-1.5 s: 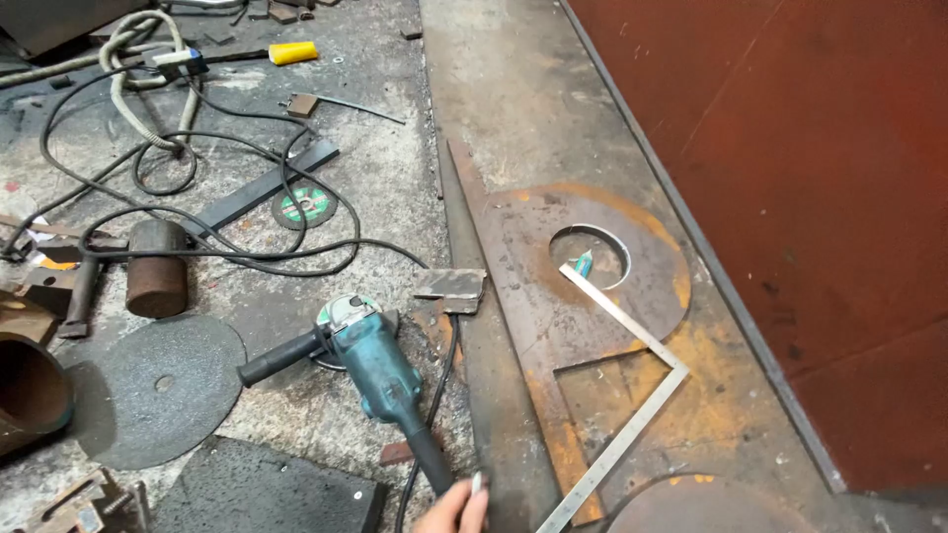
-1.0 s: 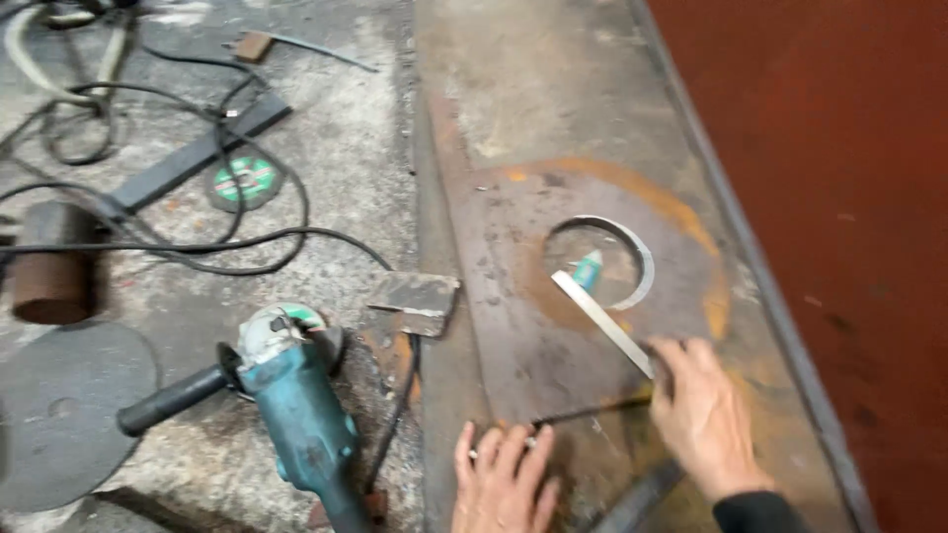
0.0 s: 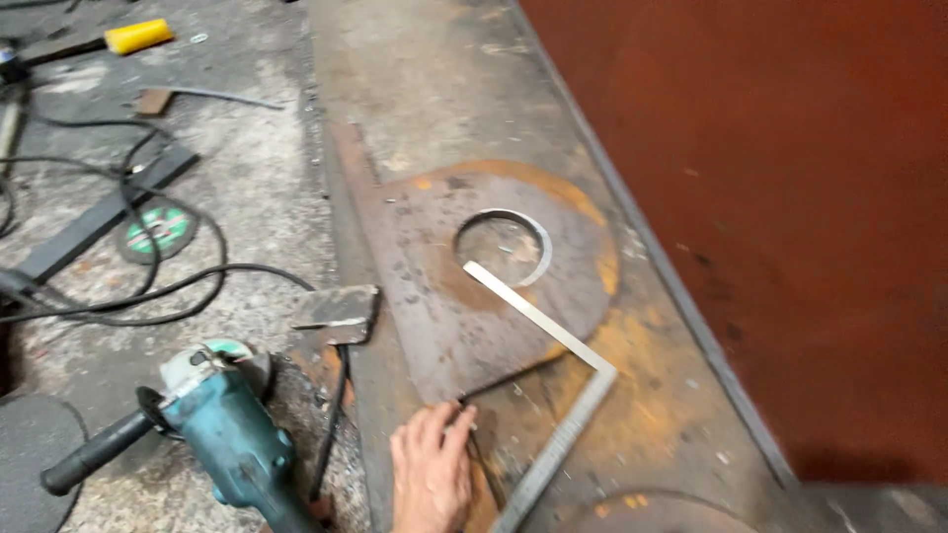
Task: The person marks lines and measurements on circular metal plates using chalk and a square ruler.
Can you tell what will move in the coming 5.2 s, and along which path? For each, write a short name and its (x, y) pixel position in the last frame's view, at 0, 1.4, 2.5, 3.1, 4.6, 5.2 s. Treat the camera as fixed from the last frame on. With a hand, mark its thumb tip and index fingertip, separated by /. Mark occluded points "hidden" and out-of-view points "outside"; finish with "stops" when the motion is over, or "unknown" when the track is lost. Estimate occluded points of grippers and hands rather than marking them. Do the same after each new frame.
left hand: (462, 454)/(473, 415) outside outside stops
right hand: (684, 494)/(693, 487) outside outside stops

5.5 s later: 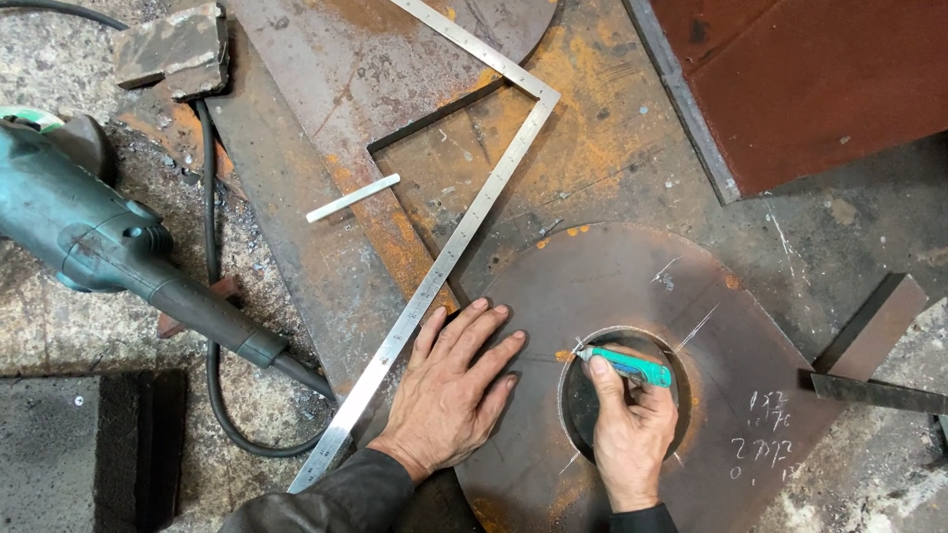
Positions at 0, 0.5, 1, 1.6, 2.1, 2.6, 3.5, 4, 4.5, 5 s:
teal paint marker pen: (628, 364) (627, 365) (626, 364) (626, 367) (621, 368) (623, 368) (619, 372) (620, 371) (616, 376) (613, 376)
right hand: (599, 362)/(603, 350) (599, 365)/(603, 352) (597, 365)/(601, 352) (596, 366)/(600, 352) (593, 368)/(598, 354) (593, 370)/(598, 354) (588, 374)/(594, 359) (588, 374)/(594, 357) (584, 378)/(589, 362) (584, 379)/(588, 363)

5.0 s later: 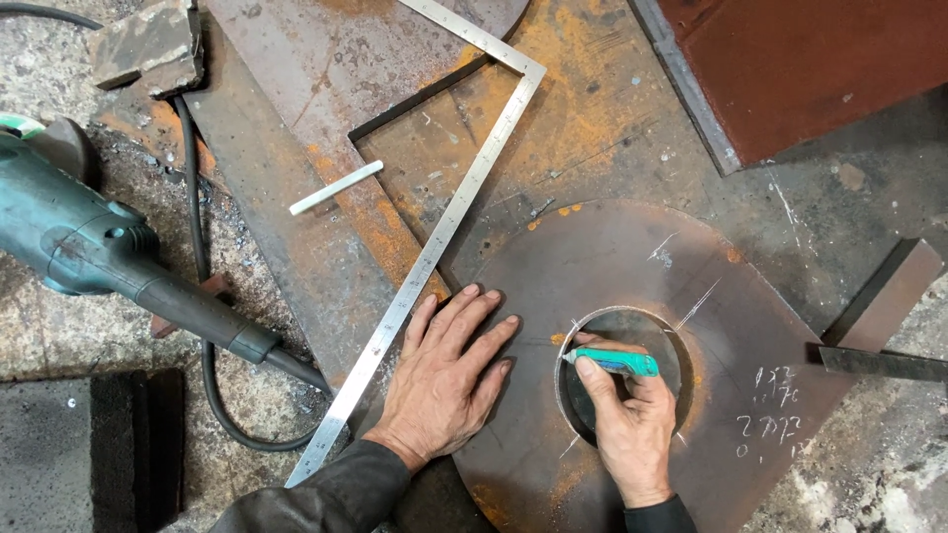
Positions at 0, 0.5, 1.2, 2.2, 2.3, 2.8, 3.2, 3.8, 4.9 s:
right hand: (583, 364)/(588, 347) (583, 363)/(587, 347) (581, 366)/(585, 349) (578, 375)/(580, 362) (579, 373)/(581, 359) (578, 377)/(578, 365) (578, 374)/(580, 361) (577, 375)/(577, 364) (575, 378)/(574, 368)

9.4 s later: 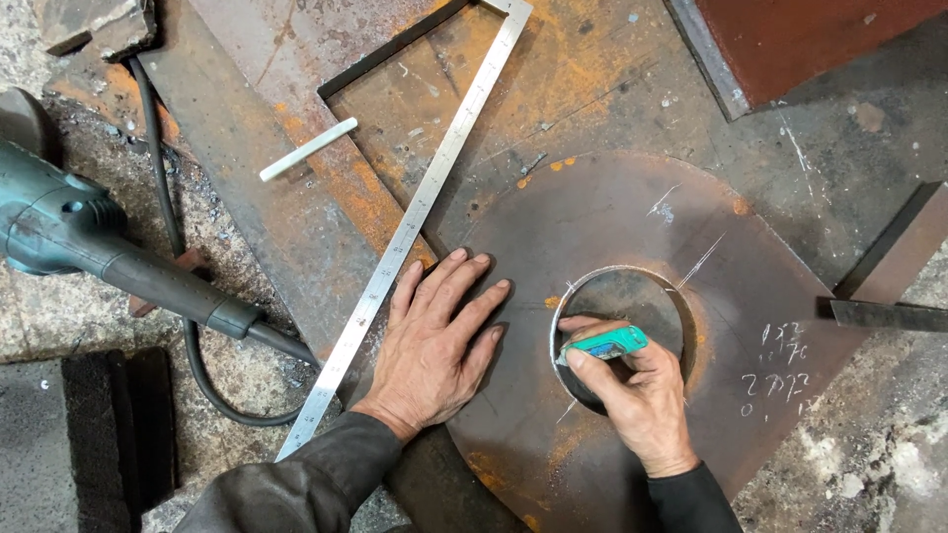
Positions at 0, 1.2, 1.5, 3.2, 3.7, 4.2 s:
right hand: (573, 358)/(573, 350) (577, 366)/(575, 361) (580, 364)/(576, 358) (579, 370)/(576, 361) (583, 372)/(578, 366) (581, 374)/(580, 371)

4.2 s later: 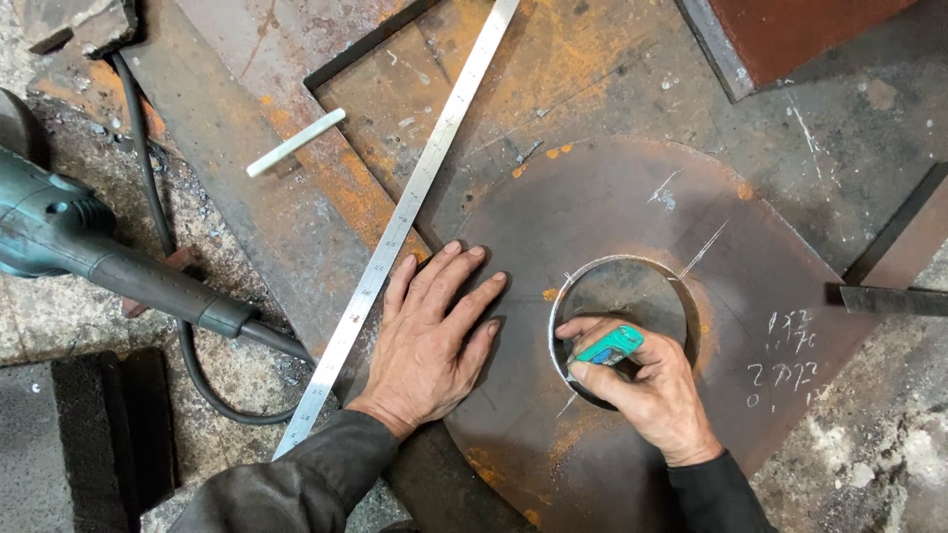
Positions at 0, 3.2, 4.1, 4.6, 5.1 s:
teal paint marker pen: (607, 349) outside (738, 413) stops
left hand: (495, 331)/(501, 281) (588, 327)/(557, 269) (583, 322)/(567, 271) stops
right hand: (579, 371)/(578, 367) outside (719, 384)/(721, 372) stops

